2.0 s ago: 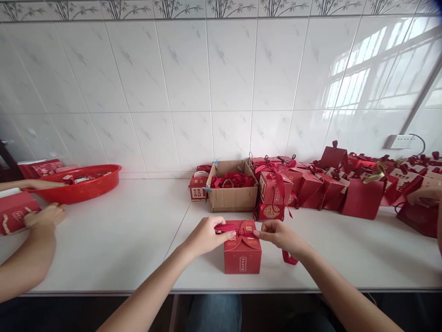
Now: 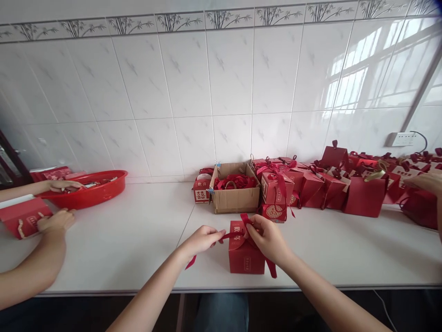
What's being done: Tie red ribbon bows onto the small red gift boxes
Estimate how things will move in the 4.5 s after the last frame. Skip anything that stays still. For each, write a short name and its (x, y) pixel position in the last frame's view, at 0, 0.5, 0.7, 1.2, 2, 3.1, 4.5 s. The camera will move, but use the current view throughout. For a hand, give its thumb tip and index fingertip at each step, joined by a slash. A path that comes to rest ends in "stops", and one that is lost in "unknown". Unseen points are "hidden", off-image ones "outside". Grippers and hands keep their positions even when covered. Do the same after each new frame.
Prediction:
small red gift box: (247, 249) (248, 252) (248, 255) (248, 253) (246, 253) (246, 260) (245, 258)
red satin ribbon: (242, 230) (241, 233) (239, 230) (244, 228) (242, 229) (248, 214) (241, 235)
left hand: (228, 228)/(219, 245) (232, 232)/(226, 246) (243, 217)/(239, 234) (246, 231)/(242, 229) (241, 236)/(244, 228) (237, 189)/(239, 184) (233, 229)/(234, 232)
right hand: (247, 225)/(248, 231) (247, 229)/(245, 234) (245, 236)/(237, 239) (244, 231)/(245, 245) (248, 230)/(248, 225) (262, 172)/(276, 189) (238, 269)/(235, 234)

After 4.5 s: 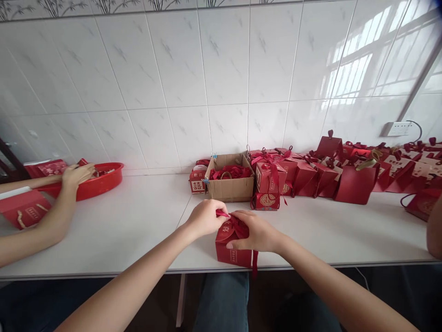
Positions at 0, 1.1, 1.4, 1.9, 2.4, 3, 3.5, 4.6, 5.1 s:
small red gift box: (234, 242) (241, 243) (240, 244) (239, 241) (239, 242) (239, 242) (242, 240) (250, 245) (250, 245)
red satin ribbon: (233, 221) (242, 227) (241, 227) (240, 226) (243, 228) (243, 228) (244, 226) (247, 204) (248, 201)
left hand: (225, 216)/(226, 219) (241, 233)/(244, 219) (241, 235)/(240, 223) (238, 229)/(235, 219) (235, 226)/(228, 225) (230, 222)/(224, 232) (222, 226)/(213, 226) (232, 155)/(247, 162) (243, 162)/(236, 153)
right hand: (229, 251)/(227, 221) (249, 250)/(257, 249) (256, 233)/(265, 238) (256, 241)/(260, 247) (262, 230)/(273, 238) (262, 230)/(271, 238) (265, 226)/(274, 231) (259, 163)/(262, 176) (260, 157)/(260, 169)

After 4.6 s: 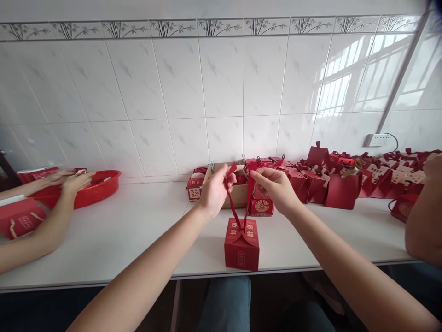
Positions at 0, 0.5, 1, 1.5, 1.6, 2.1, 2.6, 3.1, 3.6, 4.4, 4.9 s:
small red gift box: (242, 244) (242, 244) (242, 244) (242, 244) (242, 244) (242, 244) (235, 225) (224, 216) (225, 216) (230, 209) (232, 210)
red satin ribbon: (242, 207) (243, 204) (244, 201) (246, 201) (245, 203) (248, 231) (236, 220) (227, 212) (229, 217) (247, 202) (238, 202)
left hand: (229, 164)/(242, 170) (238, 170)/(232, 162) (240, 170)/(229, 160) (237, 168)/(227, 161) (232, 170)/(225, 164) (235, 221)/(227, 228) (234, 213)/(227, 211) (226, 203)/(216, 212) (228, 213)/(212, 212) (244, 215)/(240, 208) (237, 209)/(237, 214)
right hand: (252, 171)/(255, 182) (252, 166)/(253, 176) (253, 165)/(252, 175) (255, 162)/(253, 173) (259, 162)/(260, 174) (279, 230)/(294, 240) (243, 224)/(246, 213) (235, 211)/(246, 218) (241, 220)/(248, 226) (254, 205)/(247, 207) (250, 202)/(245, 188)

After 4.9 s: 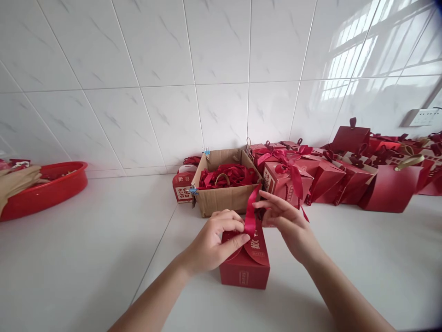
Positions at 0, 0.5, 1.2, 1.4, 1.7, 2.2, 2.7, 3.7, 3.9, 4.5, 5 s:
small red gift box: (245, 258) (244, 258) (241, 258) (244, 258) (244, 255) (254, 265) (271, 274) (262, 271) stops
red satin ribbon: (250, 219) (243, 224) (242, 228) (239, 226) (240, 223) (239, 227) (242, 219) (240, 226) (240, 226) (239, 229) (240, 234)
left hand: (249, 236)/(249, 243) (245, 227)/(242, 229) (236, 227)/(221, 231) (233, 223)/(222, 225) (226, 231)/(226, 227) (222, 221)/(222, 225) (246, 214)/(258, 214) (243, 235)/(238, 235) (243, 232)/(234, 235) (244, 231)/(235, 236) (244, 236)/(237, 236)
right hand: (269, 219)/(261, 195) (252, 232)/(243, 233) (249, 231)/(244, 238) (247, 231)/(243, 238) (251, 225)/(247, 230) (248, 226)/(244, 233) (246, 238)/(244, 251) (248, 232)/(240, 243) (249, 232)/(239, 232) (253, 232)/(243, 227) (245, 242)/(238, 238)

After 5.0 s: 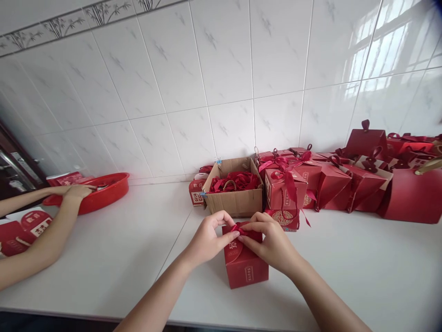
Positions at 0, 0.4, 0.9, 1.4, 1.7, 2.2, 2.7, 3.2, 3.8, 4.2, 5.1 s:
small red gift box: (246, 257) (246, 257) (246, 255) (236, 261) (236, 260) (234, 261) (234, 262) (233, 260) (231, 257) (230, 256) (227, 255)
red satin ribbon: (237, 229) (237, 228) (239, 227) (242, 237) (243, 239) (243, 237) (242, 239) (240, 237) (236, 240) (235, 240) (233, 238)
left hand: (239, 230)/(233, 230) (234, 228)/(233, 230) (233, 224)/(233, 218) (234, 231)/(236, 232) (234, 234)/(236, 235) (235, 234)/(237, 234) (234, 237)/(236, 235) (234, 240)/(236, 236) (228, 236)/(230, 236) (227, 244)/(228, 239) (224, 231)/(225, 233)
right hand: (241, 236)/(236, 233) (241, 230)/(241, 236) (239, 226)/(242, 242) (250, 226)/(246, 229) (252, 229)/(240, 227) (250, 251)/(252, 255) (251, 225)/(268, 241) (245, 228)/(246, 227) (254, 236)/(233, 245) (251, 238)/(230, 245) (250, 241)/(229, 248)

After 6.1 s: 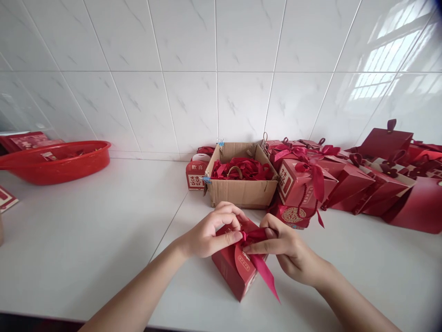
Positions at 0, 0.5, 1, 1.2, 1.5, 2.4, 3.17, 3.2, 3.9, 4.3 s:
small red gift box: (239, 257) (239, 257) (239, 258) (239, 257) (240, 257) (246, 259) (248, 261) stops
left hand: (243, 235)/(237, 242) (240, 233)/(234, 239) (239, 228)/(230, 235) (243, 226)/(230, 234) (246, 225)/(234, 232) (251, 236)/(228, 233) (251, 233)/(233, 233) (251, 233)/(233, 233) (251, 238)/(230, 235) (250, 234)/(232, 237)
right hand: (269, 241)/(242, 249) (267, 242)/(242, 251) (268, 244)/(242, 250) (268, 240)/(243, 247) (267, 225)/(262, 226) (269, 218)/(269, 219) (263, 221)/(270, 237) (262, 222)/(269, 238) (263, 218)/(271, 236) (260, 218)/(270, 236)

